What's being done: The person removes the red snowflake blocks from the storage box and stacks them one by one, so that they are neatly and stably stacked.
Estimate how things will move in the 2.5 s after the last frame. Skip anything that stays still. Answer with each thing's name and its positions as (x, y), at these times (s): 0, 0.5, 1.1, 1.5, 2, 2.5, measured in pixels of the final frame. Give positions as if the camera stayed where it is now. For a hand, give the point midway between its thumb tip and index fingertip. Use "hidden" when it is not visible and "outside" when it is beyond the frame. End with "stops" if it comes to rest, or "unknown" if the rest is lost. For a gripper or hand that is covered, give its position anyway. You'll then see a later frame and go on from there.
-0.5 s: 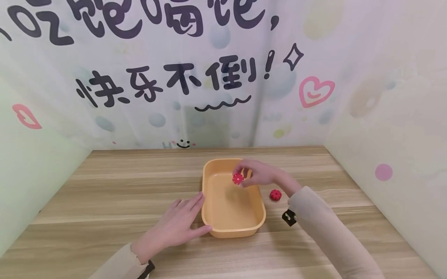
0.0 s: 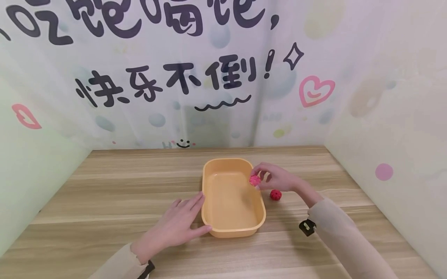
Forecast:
red snowflake block: (255, 181) (273, 186) (277, 190) stops
right hand: (253, 182) (271, 187) (275, 192) stops

